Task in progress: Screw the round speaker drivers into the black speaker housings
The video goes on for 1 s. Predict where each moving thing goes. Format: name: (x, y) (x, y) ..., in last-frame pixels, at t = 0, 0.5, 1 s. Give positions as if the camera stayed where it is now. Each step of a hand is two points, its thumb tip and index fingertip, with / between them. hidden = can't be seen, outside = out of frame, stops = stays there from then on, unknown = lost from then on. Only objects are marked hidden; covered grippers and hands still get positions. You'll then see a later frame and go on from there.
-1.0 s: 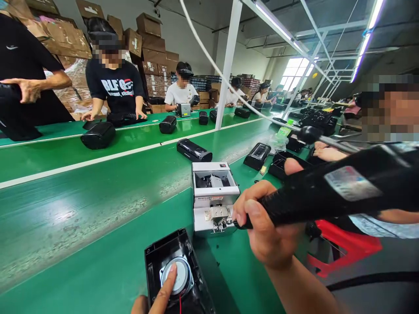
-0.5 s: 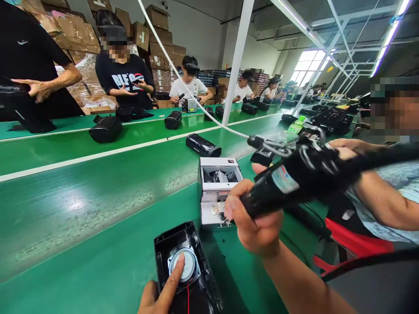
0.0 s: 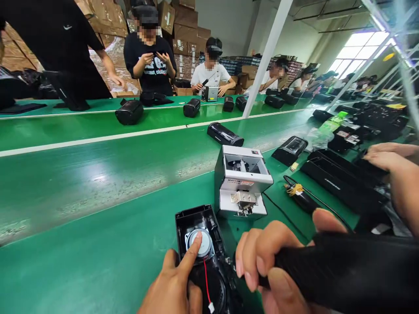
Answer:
black electric screwdriver: (347, 275) (317, 249) (311, 258)
right hand: (282, 267)/(327, 210) (247, 246)/(272, 207) (234, 252)/(252, 223)

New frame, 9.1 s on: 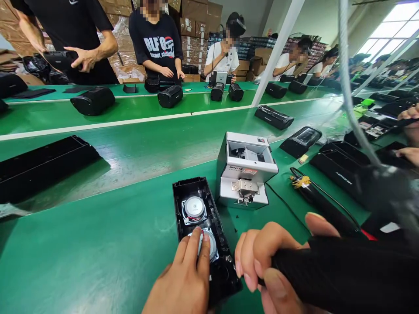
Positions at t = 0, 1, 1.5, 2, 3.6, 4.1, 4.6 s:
black electric screwdriver: (347, 279) (333, 292) outside (336, 144) (221, 223) (335, 234) (335, 162)
black speaker housing: (203, 240) (199, 235) (181, 246) (159, 259) hidden hidden (196, 248)
round speaker driver: (205, 244) (203, 244) (194, 240) (185, 236) hidden hidden (192, 240)
left hand: (190, 293)/(207, 241) (185, 271)/(205, 238) unknown
right hand: (272, 272)/(311, 226) (240, 269)/(259, 250) (336, 187)/outside (265, 169)/(286, 142) (173, 213)/(178, 200) (239, 234)/(263, 185) (259, 176)/(286, 147)

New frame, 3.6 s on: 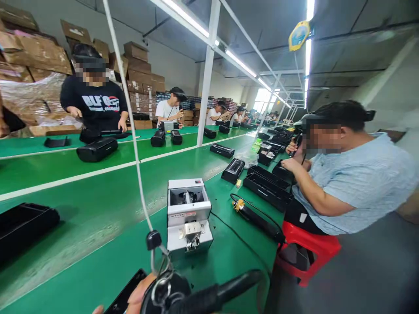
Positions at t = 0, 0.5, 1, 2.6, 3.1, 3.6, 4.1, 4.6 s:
black electric screwdriver: (164, 295) (226, 264) (226, 204) hidden (265, 289) (220, 193) (193, 246) (181, 248)
right hand: outside/(108, 289) (162, 306)/(180, 241) (187, 227)/(202, 197) unknown

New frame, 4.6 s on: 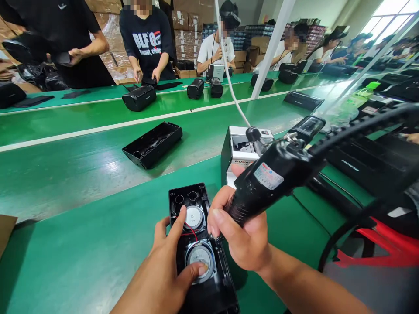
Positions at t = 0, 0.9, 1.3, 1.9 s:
black electric screwdriver: (262, 185) (240, 190) (221, 196) (342, 140)
black speaker housing: (200, 246) (200, 248) (189, 240) (195, 234)
left hand: (191, 256)/(180, 208) (191, 254)/(182, 209) (189, 252)/(180, 213) (191, 243)/(179, 206)
right hand: (213, 213)/(221, 190) (200, 225)/(215, 199) (192, 228)/(205, 208) (271, 158)/(299, 133)

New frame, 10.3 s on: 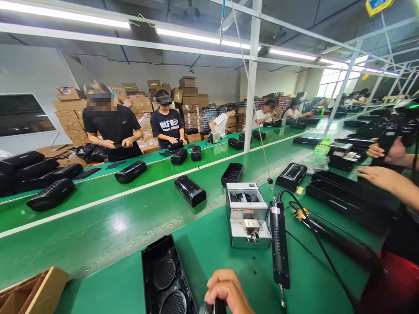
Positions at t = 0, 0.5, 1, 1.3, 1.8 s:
black speaker housing: (167, 281) (167, 281) (176, 304) outside hidden
round speaker driver: hidden hidden (161, 286) (191, 293) (201, 297)

